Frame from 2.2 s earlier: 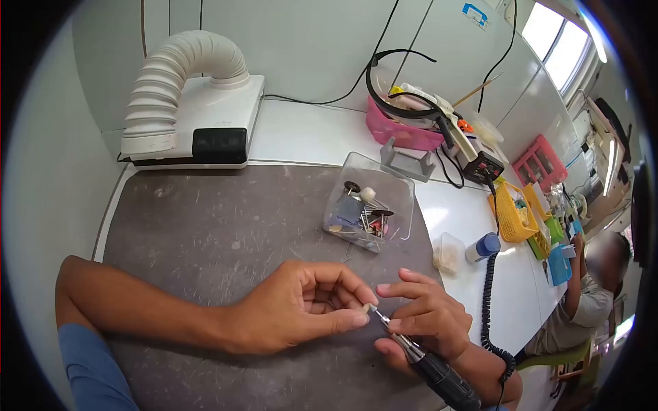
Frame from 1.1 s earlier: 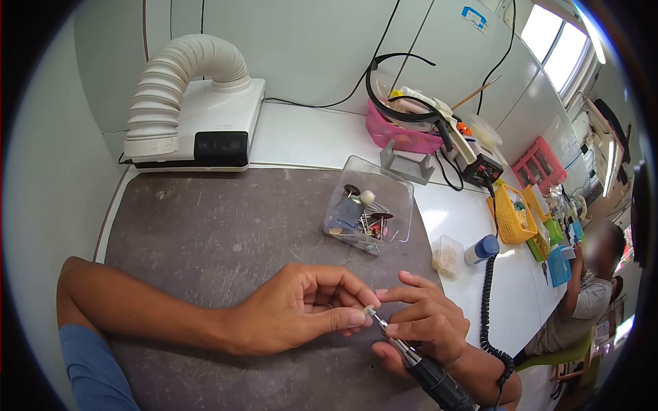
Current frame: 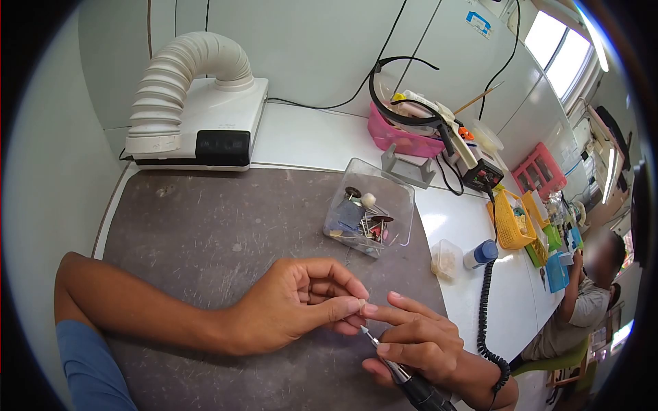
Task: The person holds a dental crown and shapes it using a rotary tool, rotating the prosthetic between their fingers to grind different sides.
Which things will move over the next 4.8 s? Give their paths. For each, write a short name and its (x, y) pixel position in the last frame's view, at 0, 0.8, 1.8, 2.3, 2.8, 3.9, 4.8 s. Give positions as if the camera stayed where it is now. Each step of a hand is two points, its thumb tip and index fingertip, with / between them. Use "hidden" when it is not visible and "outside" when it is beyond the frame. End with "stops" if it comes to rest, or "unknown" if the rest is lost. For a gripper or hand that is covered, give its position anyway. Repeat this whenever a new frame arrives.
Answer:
black and silver rotary tool handpiece: (415, 388) (426, 374) stops
left hand: (356, 302)/(366, 298) (360, 316)/(371, 301) (358, 322)/(369, 307) unknown
right hand: (362, 359)/(381, 350) (370, 342)/(395, 328) (367, 346)/(389, 333) stops

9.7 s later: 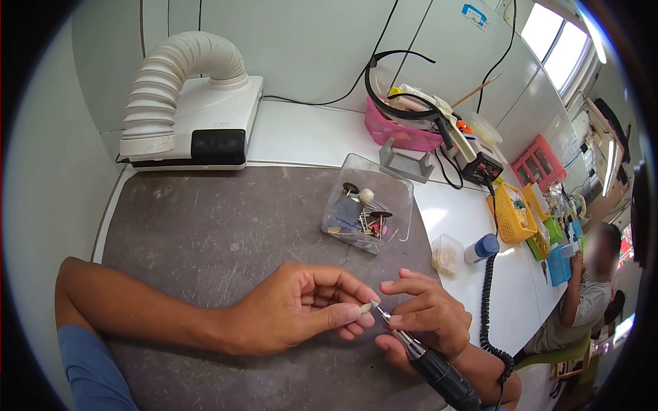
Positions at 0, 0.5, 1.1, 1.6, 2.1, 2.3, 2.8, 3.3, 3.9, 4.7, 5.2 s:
small ivory dental crown: (366, 307) (367, 308) (364, 304) (367, 307) (367, 312) (368, 313) (367, 313) (368, 314) (367, 310) (359, 306) (356, 293)
black and silver rotary tool handpiece: (432, 365) (430, 367) (435, 368) (430, 367) (424, 371) (430, 370) (425, 371) (425, 373) (427, 368) (440, 359) (472, 300)
left hand: (360, 313)/(373, 302) (360, 315)/(372, 303) (359, 316)/(369, 300) (360, 321)/(369, 306) (362, 322)/(370, 308) (362, 324)/(371, 309) (362, 325)/(372, 310) (361, 326)/(373, 312) (360, 324)/(371, 308) (357, 316)/(365, 310) (357, 293)/(365, 298)
right hand: (372, 337)/(394, 322) (371, 341)/(393, 325) (376, 338)/(402, 324) (370, 338)/(395, 323) (366, 341)/(390, 325) (370, 340)/(396, 322) (366, 343)/(391, 328) (366, 343)/(391, 328) (367, 342)/(390, 326) (380, 332)/(408, 312) (418, 270)/(416, 274)

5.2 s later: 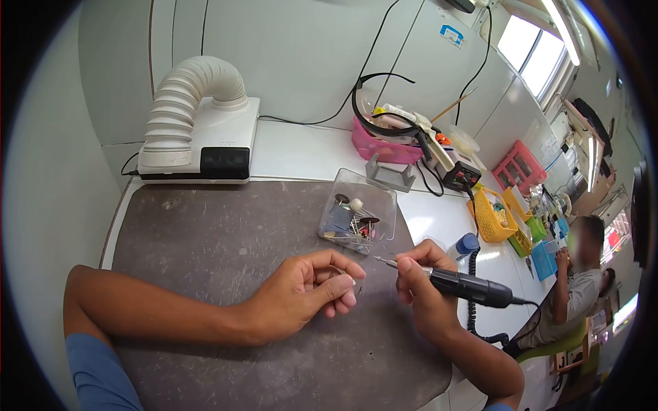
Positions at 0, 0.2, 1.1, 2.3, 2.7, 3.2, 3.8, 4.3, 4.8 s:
black and silver rotary tool handpiece: (452, 283) (447, 278) (426, 326) (423, 332) (419, 336) (420, 335) (419, 336) stops
left hand: (354, 280)/(361, 286) (348, 274)/(358, 272) (353, 291)/(358, 287) stops
right hand: (403, 260)/(403, 265) (400, 251)/(395, 258) (370, 309)/(385, 289) (364, 310)/(380, 292) (362, 315)/(379, 296) (364, 313)/(382, 298) (360, 315)/(380, 300) stops

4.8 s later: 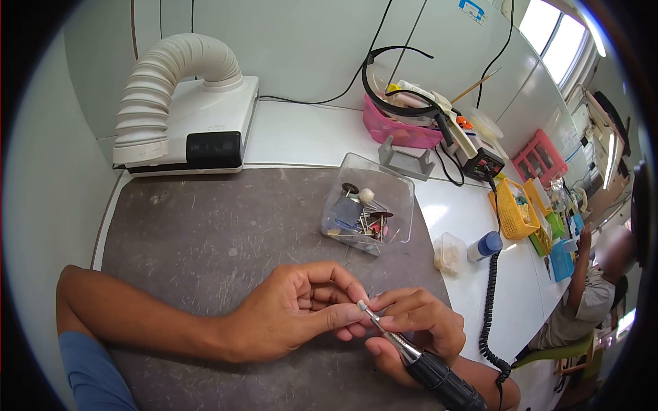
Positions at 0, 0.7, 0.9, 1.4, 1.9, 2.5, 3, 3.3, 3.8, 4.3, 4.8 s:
black and silver rotary tool handpiece: (428, 370) (431, 368) (436, 367) (437, 368) (440, 369) (438, 367) (430, 385) (426, 381) (426, 381) (432, 377) (425, 386)
left hand: (358, 314)/(363, 304) (358, 314)/(364, 307) (360, 312)/(363, 306) (363, 317)/(365, 307) (358, 314)/(363, 302) (357, 314)/(364, 304) (357, 308)/(369, 296) (356, 303)/(370, 291) (358, 308)/(369, 292) (359, 308)/(372, 294) (356, 313)/(367, 300)
right hand: (363, 338)/(386, 321) (366, 338)/(388, 318) (370, 336)/(393, 317) (369, 339)/(391, 321) (375, 340)/(397, 321) (373, 343)/(393, 324) (366, 355)/(394, 339) (365, 350)/(391, 334) (367, 351)/(393, 334) (372, 345)/(398, 325) (366, 358)/(391, 340)

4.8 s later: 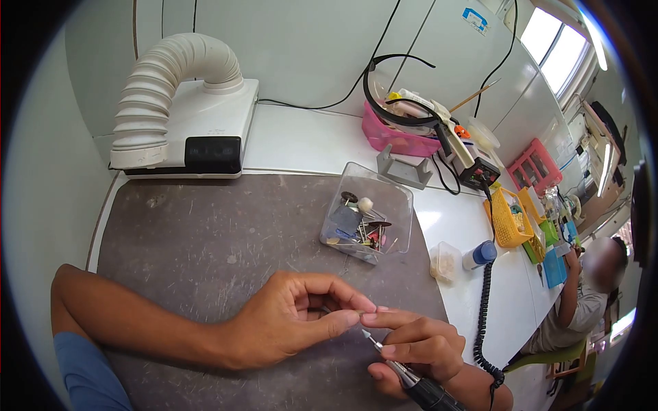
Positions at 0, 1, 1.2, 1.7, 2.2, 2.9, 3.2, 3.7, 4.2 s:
black and silver rotary tool handpiece: (424, 391) (433, 380) (428, 386) (425, 387) (428, 377) (439, 378) (435, 378) stops
right hand: (366, 366)/(391, 348) (369, 353)/(395, 334) (368, 360)/(394, 340) (365, 360)/(391, 341) (371, 351)/(394, 331) (379, 351)/(400, 336) (374, 350)/(395, 336) stops

